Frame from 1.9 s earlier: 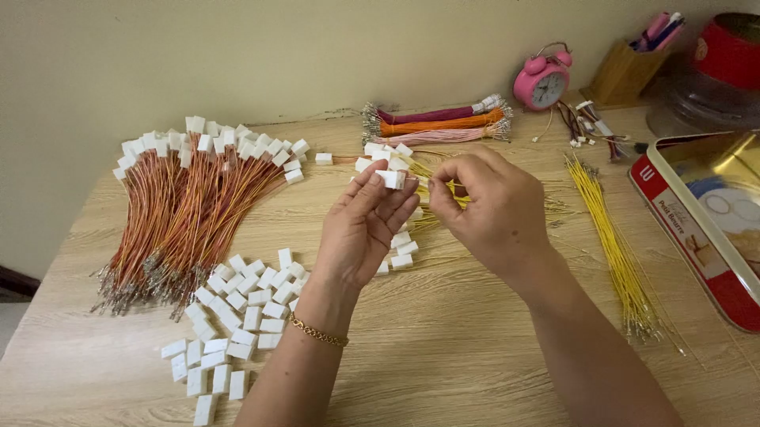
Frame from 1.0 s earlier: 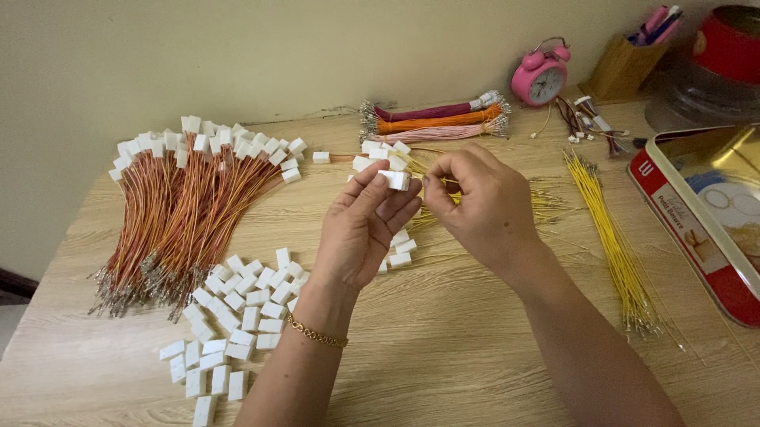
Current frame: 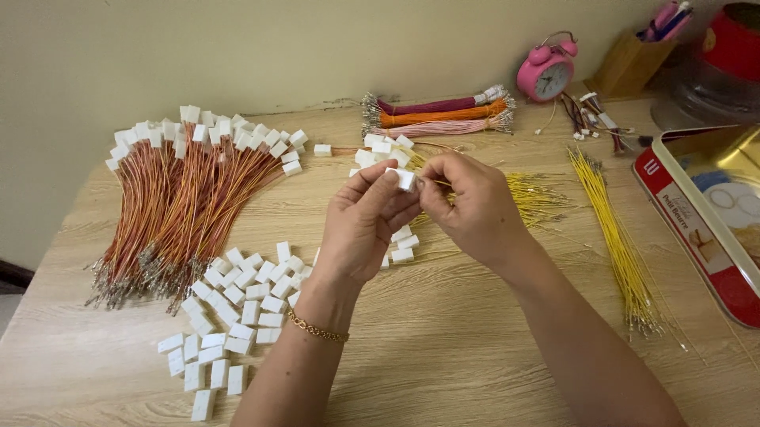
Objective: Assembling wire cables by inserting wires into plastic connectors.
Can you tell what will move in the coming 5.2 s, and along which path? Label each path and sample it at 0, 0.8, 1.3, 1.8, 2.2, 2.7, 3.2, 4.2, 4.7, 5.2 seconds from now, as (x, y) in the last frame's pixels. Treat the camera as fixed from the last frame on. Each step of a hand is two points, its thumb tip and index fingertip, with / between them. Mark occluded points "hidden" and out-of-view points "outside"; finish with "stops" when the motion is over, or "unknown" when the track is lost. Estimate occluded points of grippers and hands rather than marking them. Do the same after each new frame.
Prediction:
white plastic connector: hidden hidden hidden (355, 167) (365, 169) (373, 169) (371, 171) (382, 176) (389, 179) (396, 182)
yellow wire: hidden hidden hidden hidden hidden (629, 113) (459, 179) (442, 189) stops
left hand: (388, 176)/(395, 166) (344, 180)/(334, 157) (334, 259)/(310, 248) (362, 176)/(360, 154) (364, 168)/(367, 153) (351, 167)/(365, 161) (353, 175)/(370, 151) (361, 171)/(377, 165) (370, 176)/(387, 163) (378, 179)/(391, 167)
right hand: (421, 185)/(426, 178) (493, 166)/(495, 154) (614, 183)/(621, 172) (618, 196)/(628, 199) (617, 197)/(638, 201) (603, 108)/(609, 98) (435, 181)/(434, 173) (425, 190)/(432, 183) (421, 189)/(429, 184) (417, 190)/(425, 186)

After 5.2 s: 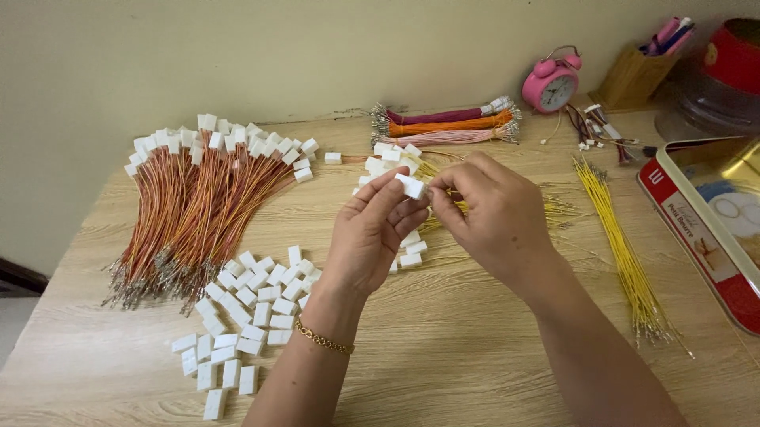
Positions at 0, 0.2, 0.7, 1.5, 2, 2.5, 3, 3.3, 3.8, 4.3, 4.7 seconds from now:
left hand: (392, 183)/(405, 171) (390, 183)/(405, 174) (393, 184)/(402, 175) (388, 182)/(399, 169) (389, 184)/(400, 172) (384, 184)/(396, 171) (389, 186)/(398, 174) (388, 187)/(399, 175) (378, 187)/(380, 174) (318, 248)/(288, 242) (321, 269)/(306, 264)
right hand: (431, 193)/(439, 190) (431, 196)/(440, 189) (431, 197)/(438, 189) (433, 192)/(430, 191) (431, 193)/(430, 194) (426, 195)/(424, 193) (425, 193)/(429, 196) (429, 190)/(430, 192) (427, 185)/(428, 184) (465, 179)/(470, 178) (643, 201)/(649, 193)

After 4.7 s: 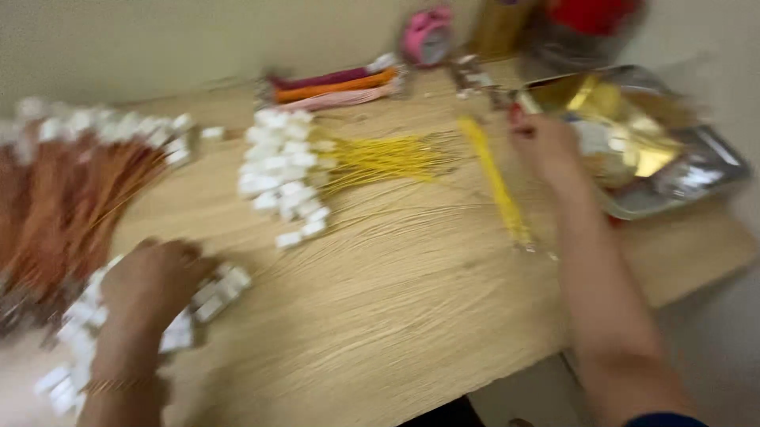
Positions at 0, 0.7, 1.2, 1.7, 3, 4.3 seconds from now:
white plastic connector: hidden (186, 262) (255, 139) (249, 139) (274, 147) (277, 150)
yellow wire: hidden hidden (462, 56) (322, 134) (320, 148) (319, 149)
left hand: (216, 260)/(200, 259) (206, 263)/(191, 254) (232, 145)/(241, 119) (218, 135)/(229, 125) (256, 143)/(267, 129) (261, 148)/(271, 137)
right hand: (513, 139)/(518, 130) (488, 137)/(500, 139) (443, 60)/(442, 45) (292, 140)/(291, 128) (301, 151)/(308, 144) (296, 154)/(297, 146)

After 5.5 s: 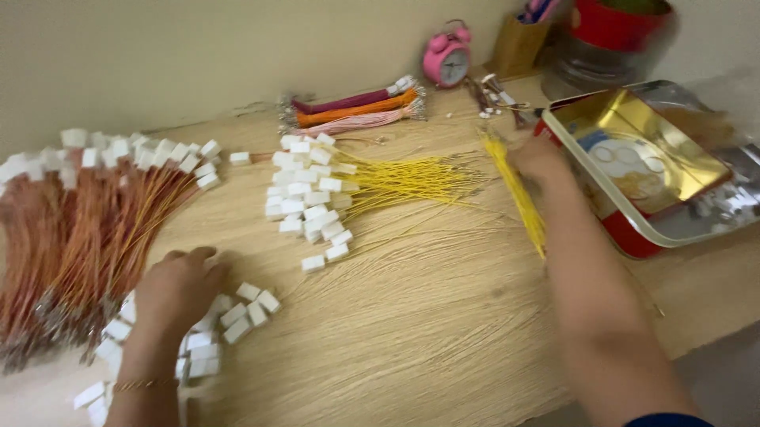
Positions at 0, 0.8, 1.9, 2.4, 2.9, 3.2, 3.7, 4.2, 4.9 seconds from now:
white plastic connector: hidden (224, 199) (266, 184) (276, 187) (281, 190) (280, 189) (286, 189) (280, 190) hidden
left hand: (226, 262)/(212, 254) (220, 206)/(227, 183) (240, 182)/(250, 169) (256, 187)/(264, 167) (262, 189)/(269, 171) (263, 189)/(269, 172) (266, 190)/(270, 175) (263, 190)/(267, 176) (291, 196)/(268, 174)

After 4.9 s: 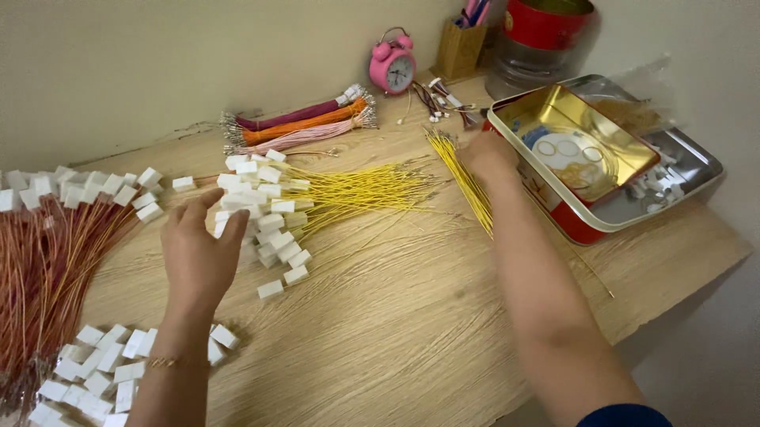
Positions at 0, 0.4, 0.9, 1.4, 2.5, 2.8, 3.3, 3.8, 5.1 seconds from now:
white plastic connector: hidden hidden hidden hidden (223, 208) (220, 208) (219, 212) (237, 214) (241, 223)
yellow wire: hidden hidden hidden hidden (291, 179) (281, 192) (281, 191) (283, 197) (275, 210)
left hand: (244, 216)/(217, 196) (205, 317)/(184, 290) (218, 340)/(211, 323) (210, 339)/(210, 328) (216, 216)/(215, 188) (221, 219)/(213, 189) (205, 215)/(210, 194) (220, 219)/(234, 197) (222, 221)/(234, 208)
right hand: (456, 148)/(472, 148) (435, 155)/(457, 152) (426, 154)/(441, 149) (424, 154)/(437, 150) (264, 183)/(266, 174) (253, 197)/(250, 184) (261, 196)/(258, 189) (265, 202)/(272, 200) (255, 219)/(263, 217)

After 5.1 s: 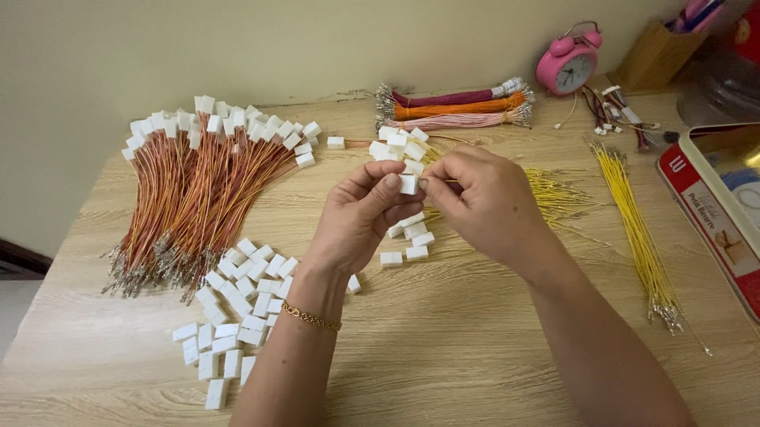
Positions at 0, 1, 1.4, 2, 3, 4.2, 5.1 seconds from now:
white plastic connector: hidden hidden (352, 268) (395, 174) (383, 167) (397, 174) (406, 183)
yellow wire: hidden hidden hidden hidden hidden (461, 179) (447, 188)
left hand: (391, 177)/(402, 168) (382, 246)/(362, 218) (359, 280)/(346, 259) (405, 191)/(396, 164) (380, 169)/(388, 151) (379, 172)/(391, 160) (392, 180)/(402, 168)
right hand: (426, 183)/(432, 184) (443, 159)/(446, 160) (564, 155)/(565, 155) (623, 173)/(641, 183) (667, 109)/(674, 109) (440, 181)/(449, 177) (426, 190)/(434, 186)

